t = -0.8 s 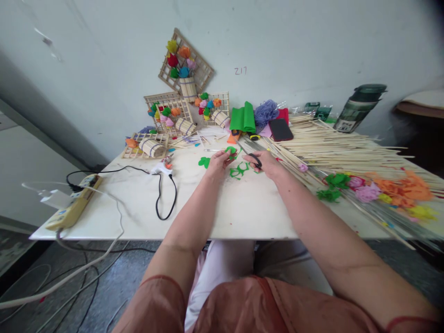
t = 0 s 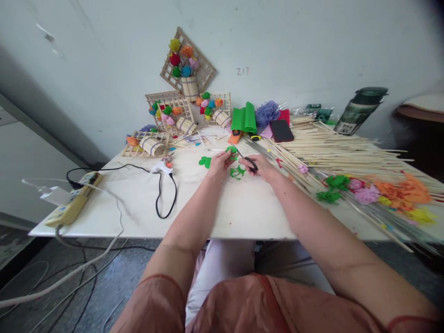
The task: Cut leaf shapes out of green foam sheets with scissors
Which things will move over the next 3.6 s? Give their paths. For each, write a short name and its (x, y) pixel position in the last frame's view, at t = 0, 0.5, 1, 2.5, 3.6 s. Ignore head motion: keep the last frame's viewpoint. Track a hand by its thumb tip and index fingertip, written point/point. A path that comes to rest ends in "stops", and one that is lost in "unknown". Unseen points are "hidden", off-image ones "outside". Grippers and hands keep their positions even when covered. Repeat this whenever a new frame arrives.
black-handled scissors: (247, 161) (247, 161) (254, 160) (253, 153) hidden
green foam leaf piece: (232, 152) (232, 152) (228, 155) (213, 163) (213, 163)
left hand: (233, 149)/(230, 153) (233, 149)/(230, 153) (228, 150)/(226, 153) (210, 160)/(201, 155) (238, 177)/(236, 167)
right hand: (237, 161)/(243, 166) (236, 161)/(243, 164) (244, 163)/(248, 163) (248, 160)/(252, 153) unknown

